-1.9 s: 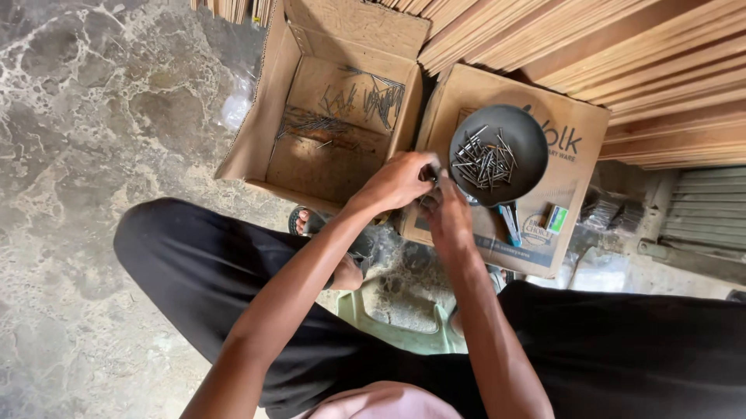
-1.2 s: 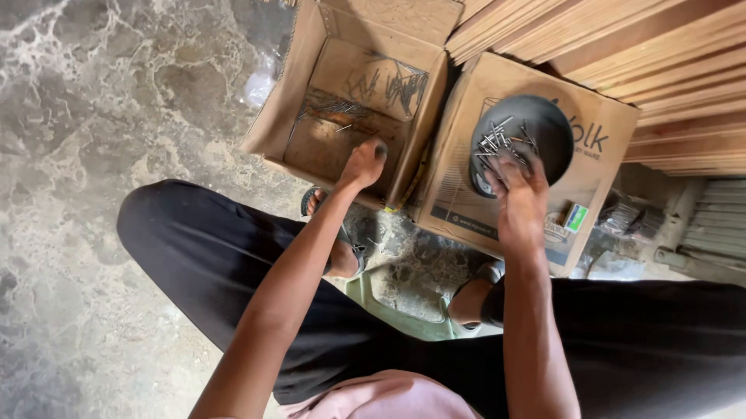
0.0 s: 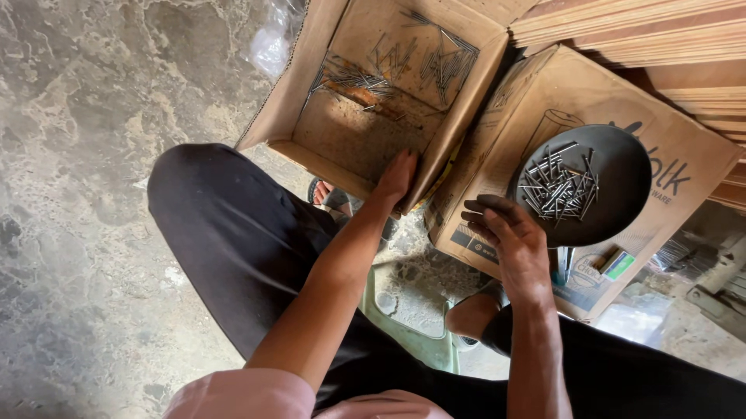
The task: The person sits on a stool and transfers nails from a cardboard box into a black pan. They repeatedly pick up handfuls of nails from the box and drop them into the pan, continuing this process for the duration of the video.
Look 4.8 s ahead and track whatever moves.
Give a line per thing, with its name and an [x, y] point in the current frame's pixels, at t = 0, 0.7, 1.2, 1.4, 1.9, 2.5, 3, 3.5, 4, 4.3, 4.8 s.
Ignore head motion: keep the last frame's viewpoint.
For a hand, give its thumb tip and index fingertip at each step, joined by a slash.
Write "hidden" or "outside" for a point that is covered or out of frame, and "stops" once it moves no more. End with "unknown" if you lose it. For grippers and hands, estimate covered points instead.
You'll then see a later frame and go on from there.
small bunch of steel nails: hidden hidden hidden hidden hidden hidden [427, 125] [501, 196] hidden hidden hidden
left hand: [414, 153]/[408, 145] [424, 135]/[423, 124] [429, 136]/[432, 136] [429, 135]/[433, 132] [428, 139]/[431, 133] [430, 142]/[435, 134] [427, 131]/[432, 123] [493, 213]/[513, 198] [368, 133]/[368, 114] [371, 111]/[370, 99] [381, 109]/[373, 88]
right hand: [489, 213]/[483, 198] [481, 211]/[475, 196] [483, 209]/[477, 195] [482, 211]/[476, 196] [480, 211]/[474, 197] [435, 216]/[430, 203] [434, 224]/[428, 210] [528, 186]/[478, 172] [583, 219]/[612, 209] [515, 207]/[534, 195] [491, 197]/[503, 181]

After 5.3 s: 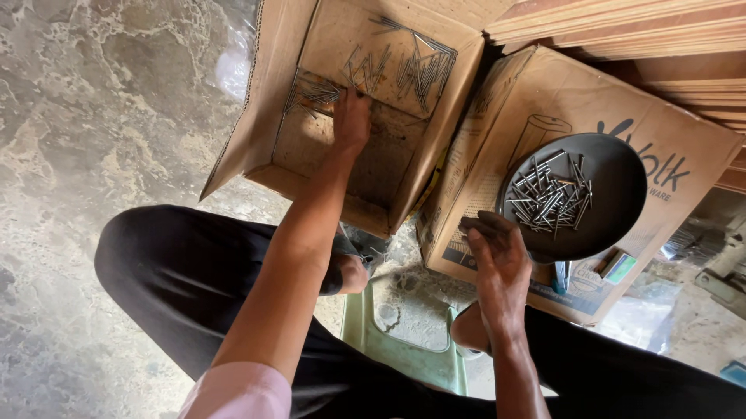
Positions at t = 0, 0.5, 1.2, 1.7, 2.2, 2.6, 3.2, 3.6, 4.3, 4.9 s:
small bunch of steel nails: hidden [437, 138] [570, 243] hidden hidden hidden hidden hidden hidden hidden
small bunch of steel nails: hidden hidden hidden hidden hidden [416, 125] [416, 132] [541, 259] hidden hidden
left hand: [367, 114]/[367, 104] [445, 144]/[441, 133] [436, 137]/[429, 130] [410, 127]/[412, 118] [421, 126]/[424, 123] [424, 127]/[423, 121] [422, 136]/[420, 129] [509, 283]/[538, 271] [329, 154]/[320, 143] [301, 115]/[287, 97]
right hand: [473, 231]/[482, 214] [491, 242]/[500, 212] [604, 250]/[597, 230] [514, 249]/[537, 224] [505, 238]/[521, 217] [498, 240]/[510, 220] [492, 250]/[497, 233] [560, 256]/[532, 241] [461, 296]/[479, 260] [394, 266]/[398, 241]

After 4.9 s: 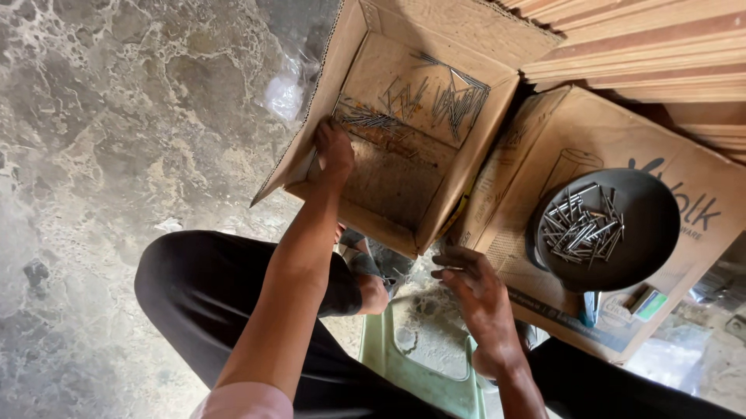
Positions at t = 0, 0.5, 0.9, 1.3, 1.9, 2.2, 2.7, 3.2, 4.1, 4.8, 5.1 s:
small bunch of steel nails: hidden hidden [419, 171] [566, 274] hidden hidden hidden hidden hidden hidden hidden
left hand: [341, 134]/[330, 118] [358, 147]/[357, 141] [425, 171]/[423, 163] [566, 311]/[578, 300] [374, 170]/[371, 166] [344, 161]/[328, 141] [332, 147]/[322, 129] [341, 156]/[341, 139] [344, 131]/[334, 119] [363, 145]/[363, 153] [472, 175]/[471, 170]
right hand: [442, 273]/[444, 252] [445, 269]/[441, 256] [464, 275]/[467, 254] [586, 271]/[563, 253] [549, 275]/[541, 251] [438, 288]/[427, 264] [405, 288]/[397, 275] [399, 289]/[391, 278] [408, 288]/[397, 276] [437, 309]/[421, 285] [513, 296]/[523, 257]

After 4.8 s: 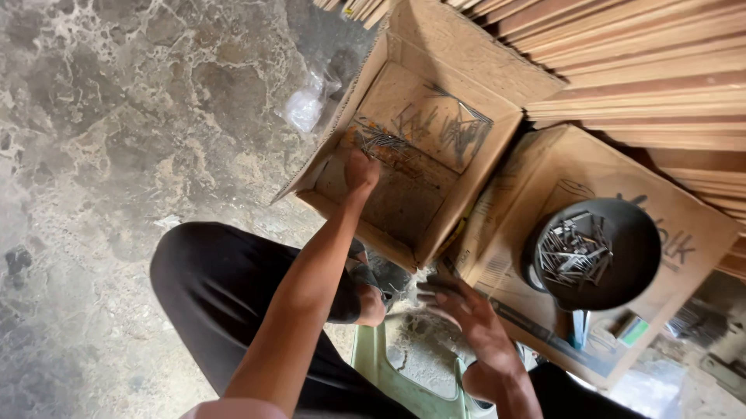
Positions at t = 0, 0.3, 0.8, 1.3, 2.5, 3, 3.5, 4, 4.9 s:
small bunch of steel nails: hidden [471, 185] [589, 309] hidden hidden hidden hidden hidden hidden
left hand: [372, 160]/[370, 167] [478, 189]/[476, 186] [578, 328]/[584, 319] [404, 168]/[399, 162] [349, 171]/[340, 143] [341, 166]/[336, 159] [338, 179]/[338, 164] [347, 175]/[349, 177] [347, 181]/[341, 180]
right hand: [445, 303]/[428, 283] [515, 294]/[524, 261] [601, 304]/[582, 297] [598, 311]/[609, 285] [459, 275]/[451, 257] [458, 278]/[449, 260] [460, 281]/[450, 264] [459, 281]/[447, 265] [575, 293]/[621, 276]

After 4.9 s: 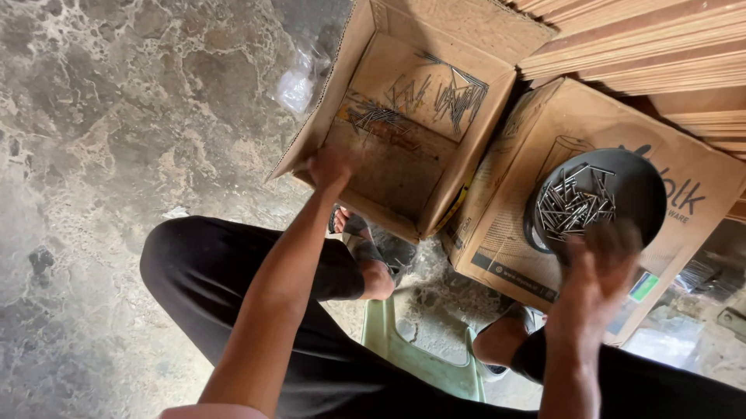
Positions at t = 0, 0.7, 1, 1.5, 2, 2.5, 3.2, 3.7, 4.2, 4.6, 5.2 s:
small bunch of steel nails: hidden hidden hidden hidden [355, 141] [555, 232] hidden hidden hidden hidden hidden
small bunch of steel nails: hidden hidden hidden hidden hidden hidden hidden hidden [403, 140] [554, 229] [592, 235]
left hand: [345, 160]/[339, 159] [345, 164]/[321, 162] [344, 164]/[327, 164] [344, 166]/[322, 159] [369, 155]/[362, 159] [538, 248]/[544, 237] [364, 137]/[351, 132] [359, 138]/[361, 138] [414, 141]/[403, 145] [530, 247]/[541, 233] [400, 151]/[390, 138]
right hand: [570, 244]/[617, 223] [480, 236]/[498, 211] [482, 237]/[498, 211] [477, 239]/[493, 213] [470, 240]/[485, 216] [569, 233]/[554, 224] [552, 225]/[578, 206] [536, 222]/[560, 203] [506, 243]/[516, 223] [560, 240]/[540, 234] [598, 238]/[601, 222]

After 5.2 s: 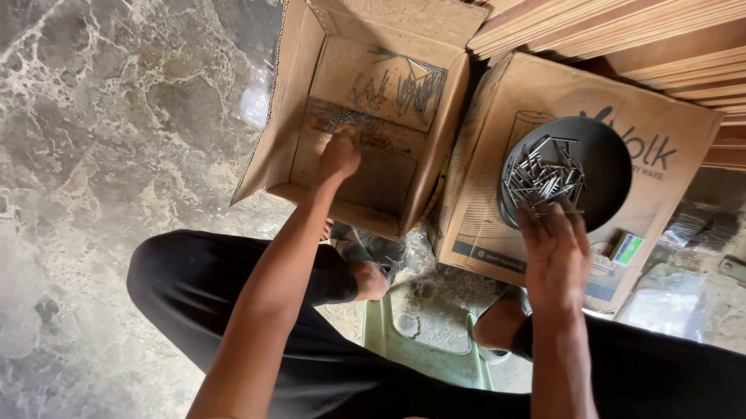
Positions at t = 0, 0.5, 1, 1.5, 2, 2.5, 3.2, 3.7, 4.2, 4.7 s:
small bunch of steel nails: hidden hidden hidden hidden hidden [341, 125] [521, 213] hidden hidden hidden
left hand: [361, 153]/[351, 141] [334, 151]/[329, 142] [327, 139]/[324, 127] [326, 136]/[327, 137] [329, 137]/[330, 139] [344, 128]/[338, 130] [497, 211]/[507, 186] [357, 145]/[352, 136] [358, 131]/[360, 132] [368, 126]/[365, 129]
right hand: [554, 214]/[558, 197] [488, 207]/[499, 182] [462, 213]/[472, 190] [457, 218]/[462, 199] [449, 219]/[452, 200] [441, 220]/[444, 203] [545, 213]/[518, 203] [469, 238]/[455, 225] [448, 229]/[435, 224] [461, 239]/[451, 227]

